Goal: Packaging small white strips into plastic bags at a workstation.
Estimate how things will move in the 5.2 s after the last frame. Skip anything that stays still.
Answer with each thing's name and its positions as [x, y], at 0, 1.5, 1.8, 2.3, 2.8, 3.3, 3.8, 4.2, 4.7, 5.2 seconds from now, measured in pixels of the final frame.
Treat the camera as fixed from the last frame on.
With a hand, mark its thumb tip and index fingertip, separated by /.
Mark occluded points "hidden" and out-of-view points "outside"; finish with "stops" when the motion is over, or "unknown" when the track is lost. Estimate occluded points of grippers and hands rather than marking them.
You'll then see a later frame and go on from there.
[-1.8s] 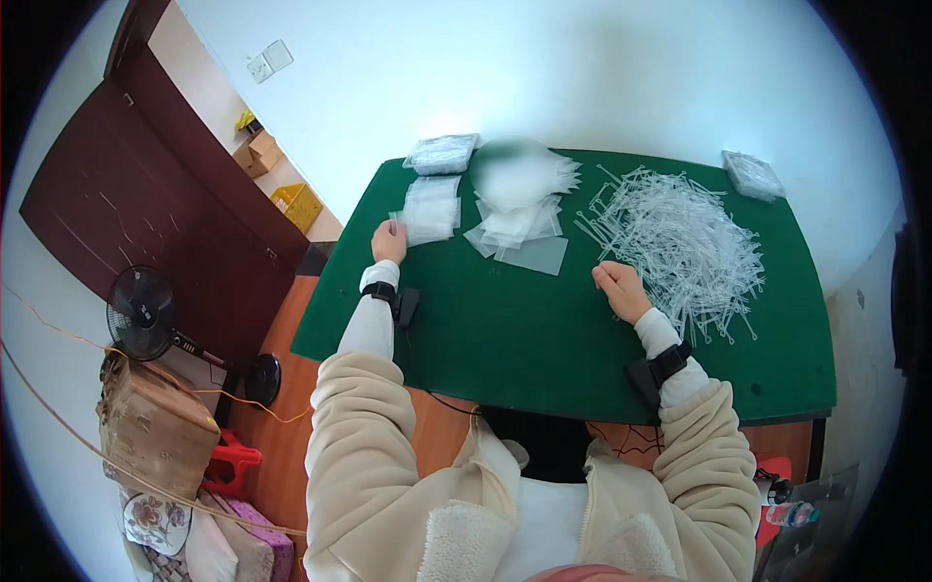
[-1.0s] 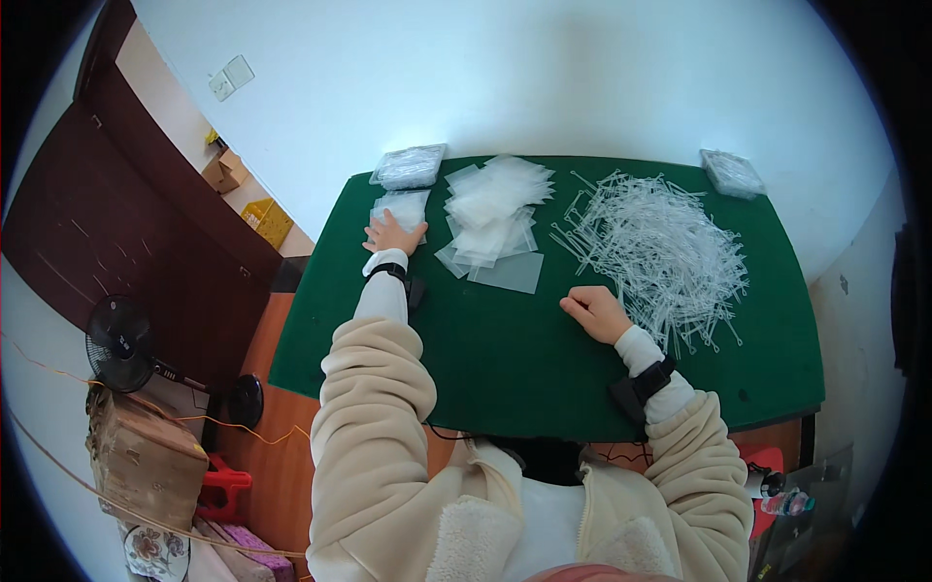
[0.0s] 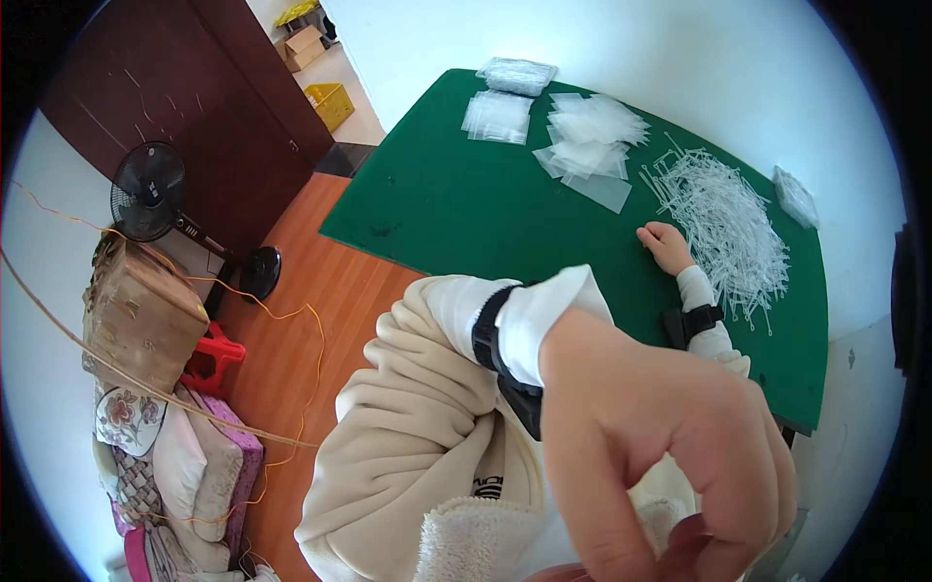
left hand: outside [575, 327]/[600, 325] [503, 283]/[517, 272] [525, 278]/[534, 268] [531, 286]/[538, 276] [532, 282]/[542, 272] [518, 290]/[537, 279] [481, 294]/[501, 281] [510, 273]/[527, 259] [641, 227]/[650, 212]
right hand: [638, 232]/[649, 243] [676, 516]/[675, 526] [692, 507]/[692, 530] [693, 512]/[690, 538] [691, 511]/[690, 540] [694, 452]/[713, 451] [655, 306]/[666, 284] [627, 217]/[642, 202] [639, 204]/[638, 204] [669, 231]/[668, 225]

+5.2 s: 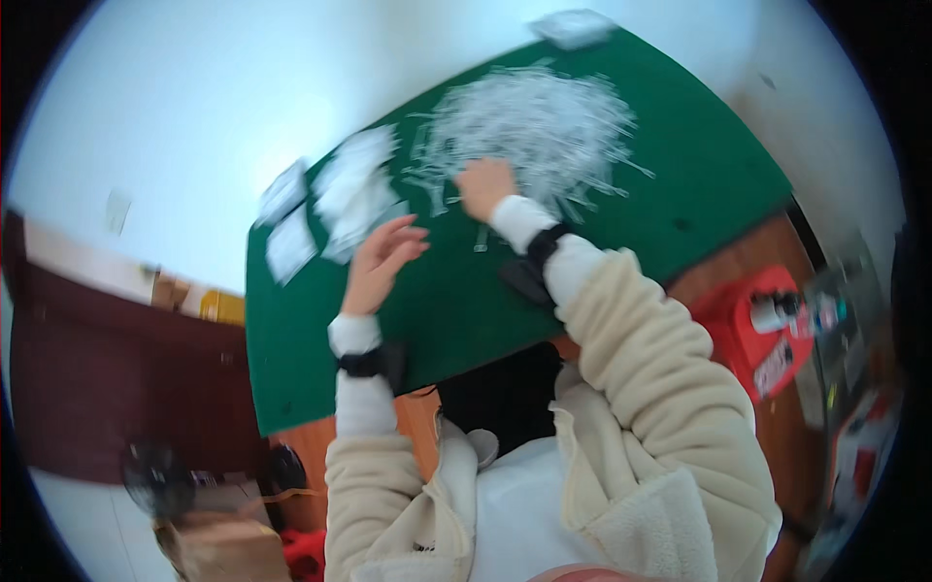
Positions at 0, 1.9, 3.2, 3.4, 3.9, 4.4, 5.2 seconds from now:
small white plastic strip: hidden [449, 214] [416, 219] [418, 221] [409, 222] hidden hidden
left hand: [410, 244]/[413, 218] [366, 228]/[378, 221] [412, 225]/[433, 227] [418, 227]/[437, 228] [410, 224]/[427, 225] [391, 225]/[405, 220] [395, 223]/[411, 220]
right hand: [469, 192]/[466, 188] [454, 210]/[448, 209] [420, 213]/[410, 201] [420, 215]/[409, 204] [428, 214]/[419, 197] [488, 222]/[483, 209] [469, 176]/[466, 175]

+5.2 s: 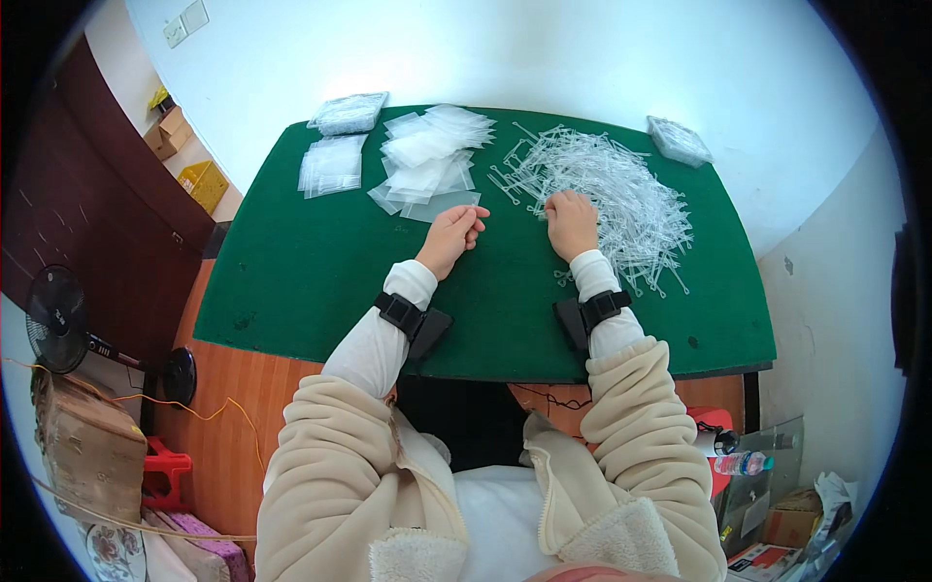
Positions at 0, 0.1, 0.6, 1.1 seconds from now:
small white plastic strip: hidden hidden [523, 209] [488, 215]
right hand: [550, 212]/[548, 209] [550, 211]/[548, 209] [533, 214]/[533, 211] [496, 230]/[499, 238]

